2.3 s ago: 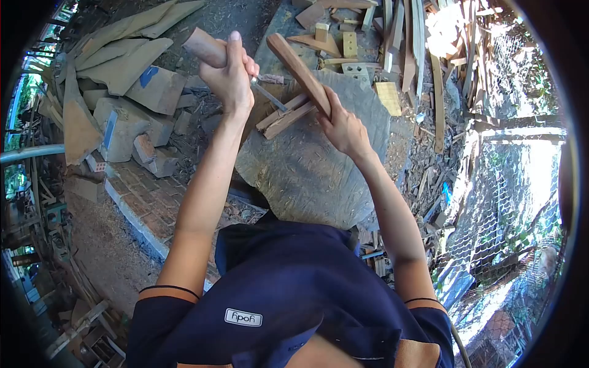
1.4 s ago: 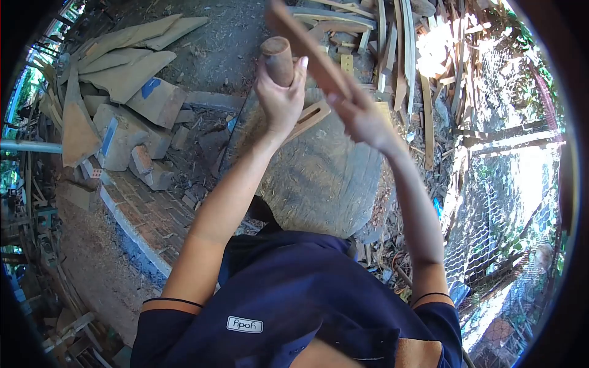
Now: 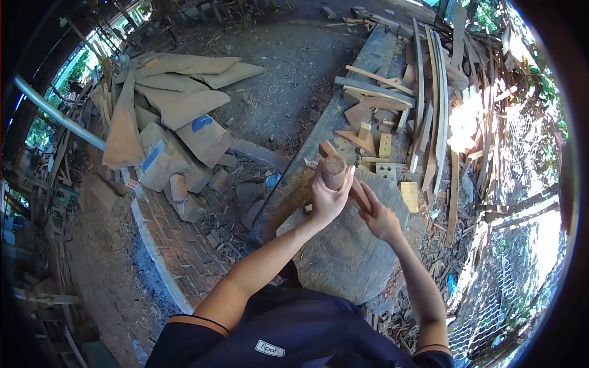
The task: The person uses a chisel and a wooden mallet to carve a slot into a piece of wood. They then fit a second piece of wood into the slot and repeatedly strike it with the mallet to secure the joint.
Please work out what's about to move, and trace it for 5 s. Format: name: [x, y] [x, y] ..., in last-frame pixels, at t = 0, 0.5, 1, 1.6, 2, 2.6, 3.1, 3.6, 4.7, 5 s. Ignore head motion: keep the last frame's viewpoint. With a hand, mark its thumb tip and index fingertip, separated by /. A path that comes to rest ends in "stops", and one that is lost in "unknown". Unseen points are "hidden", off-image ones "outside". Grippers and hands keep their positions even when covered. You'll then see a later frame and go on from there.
wood-handled chisel: [331, 179] [278, 194] [285, 165] [311, 165] [311, 160] [325, 156] [328, 162] [304, 189] [293, 169] [300, 168]
long curved wooden mallet stick: [348, 179] [345, 171] [346, 170] [346, 169] [347, 169] [364, 122] [414, 154] [352, 167] [351, 173] [351, 172]
left hand: [353, 169]/[342, 167] [270, 178]/[271, 183] [277, 130]/[280, 129] [319, 140]/[315, 157] [322, 134]/[318, 149] [343, 148]/[334, 145] [347, 158]/[337, 151] [318, 173]/[308, 176] [295, 142]/[290, 149] [311, 143]/[302, 150]
right hand: [362, 213]/[365, 183] [357, 208]/[364, 178] [356, 207]/[364, 178] [355, 208]/[364, 179] [356, 208]/[364, 179] [383, 167]/[383, 143] [409, 199]/[427, 115] [365, 200]/[371, 173] [359, 211]/[370, 186] [359, 210]/[370, 185]

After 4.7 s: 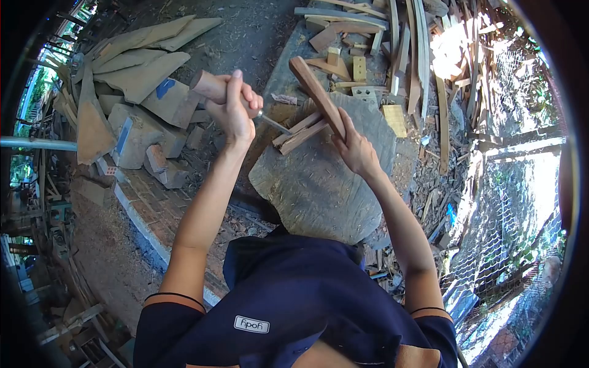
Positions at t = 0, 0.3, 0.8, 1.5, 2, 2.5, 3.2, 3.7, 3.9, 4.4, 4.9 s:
wood-handled chisel: [241, 103] [249, 99] [283, 90] [277, 104] [229, 141] [226, 118] [239, 109] [239, 105] [242, 108] [245, 108] [274, 96]
long curved wooden mallet stick: [319, 98] [319, 97] [347, 37] [295, 55] [308, 99] [309, 99] [309, 99] [310, 99] [309, 99] [309, 98] [392, 6]
left hand: [237, 72]/[234, 81] [255, 69]/[247, 79] [304, 78]/[289, 73] [299, 94]/[287, 88] [209, 124]/[212, 131] [215, 90]/[213, 97] [242, 79]/[237, 90] [245, 75]/[237, 87] [246, 78]/[239, 89] [253, 80]/[243, 89] [295, 86]/[279, 78]
right hand: [336, 138]/[344, 109] [336, 138]/[344, 109] [362, 77]/[358, 39] [336, 128]/[335, 73] [327, 138]/[332, 109] stops

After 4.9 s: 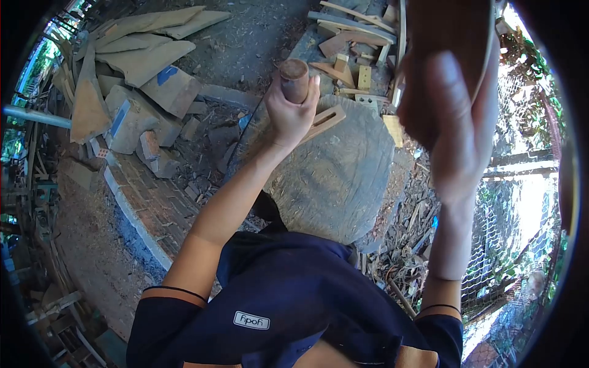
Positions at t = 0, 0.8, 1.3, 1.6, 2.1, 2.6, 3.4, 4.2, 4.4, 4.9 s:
wood-handled chisel: [295, 90] [274, 98] [237, 130] [246, 116] [303, 119] [309, 133] [279, 115] [311, 97] [309, 93] [319, 86]
long curved wooden mallet stick: [448, 37] [322, 79] [324, 90] stops
slotted wooden workpiece: [318, 124] [318, 124] [318, 124] [318, 124] [323, 137] [328, 143] [321, 140] stops
left hand: [317, 83]/[302, 73] [301, 88]/[287, 90] [217, 109]/[220, 117] [232, 92]/[232, 100] [318, 125]/[311, 117] [317, 139]/[310, 130] [294, 119]/[287, 111] [322, 69]/[315, 75] [318, 62]/[308, 69] [341, 71]/[324, 67]
right hand: [459, 50]/[417, 18] [337, 115]/[344, 91] [336, 128]/[346, 104] [336, 128]/[345, 105] [336, 129]/[346, 106] stops

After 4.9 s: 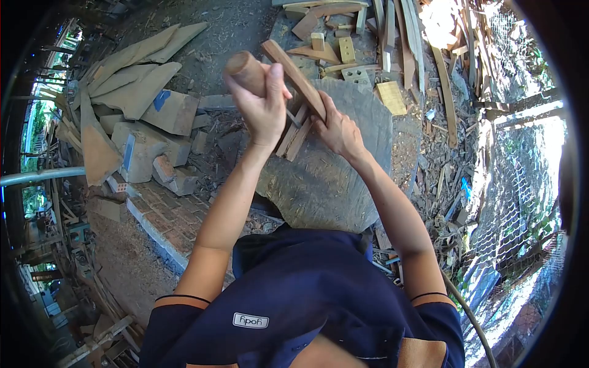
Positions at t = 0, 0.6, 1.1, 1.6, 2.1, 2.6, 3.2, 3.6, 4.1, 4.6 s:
wood-handled chisel: [260, 87] [283, 87] [302, 101] [290, 99] [233, 138] [261, 115] [263, 110] [267, 98] [279, 94] [289, 109]
long curved wooden mallet stick: [296, 80] [384, 26] [289, 65] [314, 32] [297, 91] [298, 91] [298, 90] [301, 92] [390, 7] [278, 89]
left hand: [276, 64]/[260, 65] [304, 73]/[283, 68] [325, 91]/[301, 77] [312, 87]/[298, 83] [237, 111]/[235, 117] [282, 95]/[275, 104] [286, 89]/[278, 98] [290, 80]/[283, 90] [304, 82]/[299, 92] [315, 97]/[306, 97]
right hand: [316, 118]/[324, 93] [367, 55]/[378, 7] [355, 142]/[355, 76] [342, 120]/[344, 69] [325, 131]/[324, 97] [324, 131]/[326, 97] [323, 131]/[326, 98] [324, 131]/[326, 97] [362, 93]/outside [347, 167]/[344, 92]

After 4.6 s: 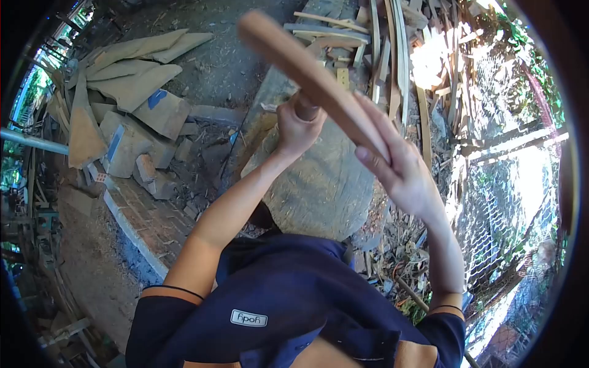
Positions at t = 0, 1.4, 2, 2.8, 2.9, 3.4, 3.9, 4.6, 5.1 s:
wood-handled chisel: [306, 109] [277, 109] [284, 103] [289, 101] [290, 102] [304, 96] [304, 108] [257, 119] [276, 107]
long curved wooden mallet stick: [318, 83] [305, 107] [305, 107] [306, 107] [306, 107] [409, 59] [323, 68] [309, 106] [310, 105]
left hand: [329, 103]/[322, 102] [297, 95]/[290, 100] [306, 90]/[297, 97] [308, 89]/[300, 95] [311, 90]/[303, 95] [325, 91]/[319, 88] [327, 99]/[321, 100] [268, 96]/[263, 102] [293, 89]/[287, 97]
right hand: [361, 147]/[363, 94] [324, 147]/[327, 116] [323, 146]/[327, 116] [323, 146]/[326, 117] [323, 146]/[327, 117] [392, 75]/[407, 28] [363, 125]/[361, 78] [325, 143]/[329, 115] [326, 144]/[331, 115]

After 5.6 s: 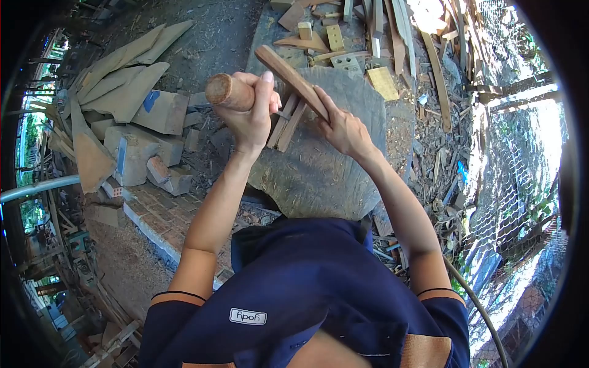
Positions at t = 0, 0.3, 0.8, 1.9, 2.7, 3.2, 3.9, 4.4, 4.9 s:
wood-handled chisel: [246, 99] [257, 98] [254, 94] [277, 94] [228, 133] [240, 114] [246, 99] [278, 97] [286, 96]
long curved wooden mallet stick: [294, 81] [294, 80] [295, 81] [279, 47] [289, 86] [288, 85] [292, 63] [296, 35] [411, 55]
left hand: [268, 74]/[261, 88] [280, 74]/[273, 88] [275, 70]/[269, 84] [302, 76]/[296, 83] [237, 105]/[234, 114] [262, 91]/[256, 98] [268, 78]/[262, 87] [301, 84]/[291, 94] [312, 96]/[305, 86]
right hand: [321, 121]/[322, 87] [322, 121]/[321, 86] [322, 122]/[321, 86] [349, 116]/[338, 53] [318, 123]/[315, 88] [320, 124]/[317, 90] unknown

